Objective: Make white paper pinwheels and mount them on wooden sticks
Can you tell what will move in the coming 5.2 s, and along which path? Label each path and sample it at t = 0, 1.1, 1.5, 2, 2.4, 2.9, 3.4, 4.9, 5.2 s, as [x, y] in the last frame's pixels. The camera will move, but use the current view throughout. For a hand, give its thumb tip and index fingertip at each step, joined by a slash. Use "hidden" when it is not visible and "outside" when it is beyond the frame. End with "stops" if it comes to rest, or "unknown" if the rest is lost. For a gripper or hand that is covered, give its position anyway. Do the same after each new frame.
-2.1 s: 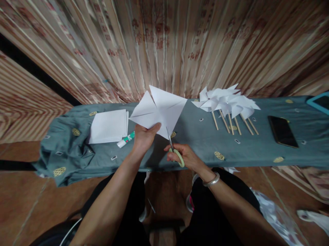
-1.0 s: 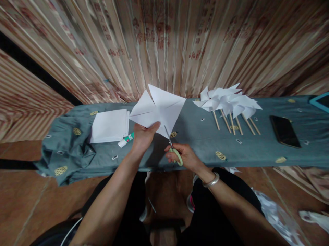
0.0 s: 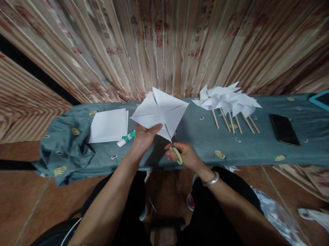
white paper square with diagonal slits: [159, 112] [164, 115] [163, 115] [163, 116] [163, 116] [152, 116] [170, 134] [167, 133] [168, 132]
scissors with light green handles: [172, 147] [175, 145] [175, 145] [175, 145] [174, 146] [188, 154] [200, 136] [203, 137] [203, 137]
left hand: [163, 125]/[159, 122] [167, 128]/[163, 120] [167, 128]/[162, 119] [167, 129]/[162, 120] [166, 128]/[161, 119] [156, 125]/[152, 122] [171, 142]/[168, 138] [173, 154]/[172, 141] [172, 152]/[170, 139]
right hand: [163, 154]/[164, 152] [165, 151]/[167, 151] [165, 151]/[166, 151] [165, 151]/[168, 153] [164, 152]/[166, 153] [180, 163]/[187, 161] [202, 139]/[205, 134] [181, 140]/[182, 133] [181, 140]/[183, 133]

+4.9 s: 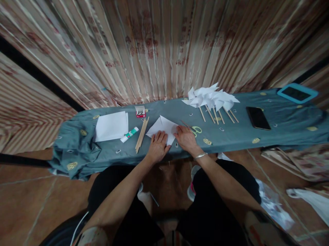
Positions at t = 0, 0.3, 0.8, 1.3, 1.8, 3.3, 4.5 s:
green and white glue stick: [130, 135] [130, 135] [130, 135] [130, 135] [155, 131] [168, 123] [165, 123]
white glue stick cap: [124, 139] [124, 139] [124, 139] [124, 139] [149, 137] [132, 133] [132, 133]
left hand: [169, 146]/[167, 136] [168, 145]/[166, 134] [151, 137]/[152, 129] [127, 141]/[127, 137] [156, 140]/[158, 138] [170, 146]/[169, 137] [170, 147]/[169, 136]
right hand: [174, 134]/[176, 129] [175, 134]/[176, 128] [175, 134]/[176, 129] [171, 129]/[173, 123] [157, 130]/[158, 130] [166, 126]/[169, 126] [163, 127]/[166, 125]

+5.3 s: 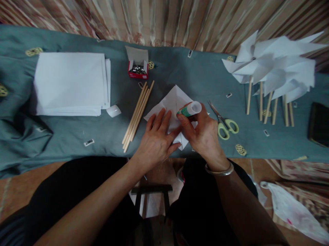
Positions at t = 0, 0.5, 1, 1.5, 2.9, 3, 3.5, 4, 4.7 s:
green and white glue stick: [189, 110] [191, 110] [199, 107] [207, 103] [167, 114] [167, 114] [162, 119] [139, 118] [117, 116]
white glue stick cap: [114, 111] [114, 111] [114, 111] hidden [139, 117] [139, 119] [142, 123] [122, 128] [103, 126]
left hand: [180, 145]/[182, 126] [179, 145]/[182, 127] [180, 145]/[182, 128] [147, 129]/[143, 104] [146, 124]/[144, 111] [146, 125]/[144, 112] [144, 129]/[145, 115] [131, 130]/[129, 121] [113, 127]/[107, 114]
right hand: [179, 116]/[183, 111] [180, 116]/[184, 110] [189, 110]/[192, 103] [206, 100]/[202, 102] [176, 113]/[172, 111] [175, 113]/[171, 111] [164, 122]/[161, 116] [169, 126]/[167, 116] [186, 138]/[184, 126]

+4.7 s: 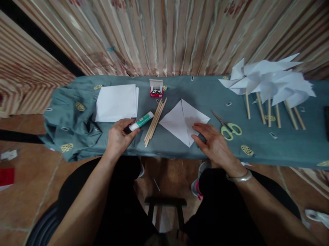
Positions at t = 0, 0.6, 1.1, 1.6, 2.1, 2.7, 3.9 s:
left hand: [139, 128]/[135, 120] [185, 145]/[186, 133] [181, 141]/[184, 134] [181, 135]/[183, 134] [181, 131]/[183, 127] stops
right hand: [193, 136]/[191, 128] [196, 140]/[190, 131] [194, 143]/[191, 131] [191, 142]/[190, 130] [189, 128]/[186, 129] [187, 125]/[186, 128] [186, 127]/[183, 125]

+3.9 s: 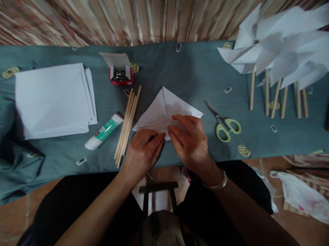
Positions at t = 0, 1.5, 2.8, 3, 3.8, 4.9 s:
white paper square with diagonal slits: [168, 118] [171, 124] [171, 129] [171, 130] [171, 128] [171, 128]
left hand: [163, 141]/[165, 135] [155, 140]/[161, 132] [172, 160]/[176, 153] [158, 157]/[164, 151] [167, 163]/[175, 154] [170, 164]/[176, 155]
right hand: [172, 133]/[167, 130] [197, 117]/[193, 107] [182, 143]/[178, 144] [182, 143]/[179, 144] [180, 139]/[177, 142] [180, 139]/[179, 143]

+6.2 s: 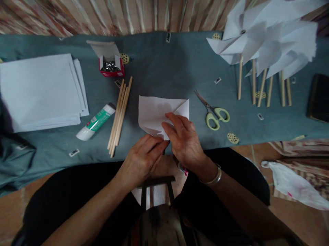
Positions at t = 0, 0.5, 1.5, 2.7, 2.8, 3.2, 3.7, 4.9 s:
white paper square with diagonal slits: [162, 118] [163, 118] [164, 120] [161, 126] [162, 127] [162, 127] [160, 126] [160, 125]
left hand: [163, 150]/[169, 144] [164, 149]/[169, 144] [158, 147]/[165, 140] [156, 155]/[159, 150] [156, 156]/[159, 152] [157, 156]/[161, 152] [160, 158]/[164, 148] [159, 159]/[166, 151]
right hand: [168, 131]/[159, 126] [170, 132]/[161, 125] [184, 106]/[177, 99] [185, 145]/[178, 140] [181, 147]/[177, 144] [178, 138]/[175, 139] [168, 133]/[166, 136] [165, 134]/[163, 133]

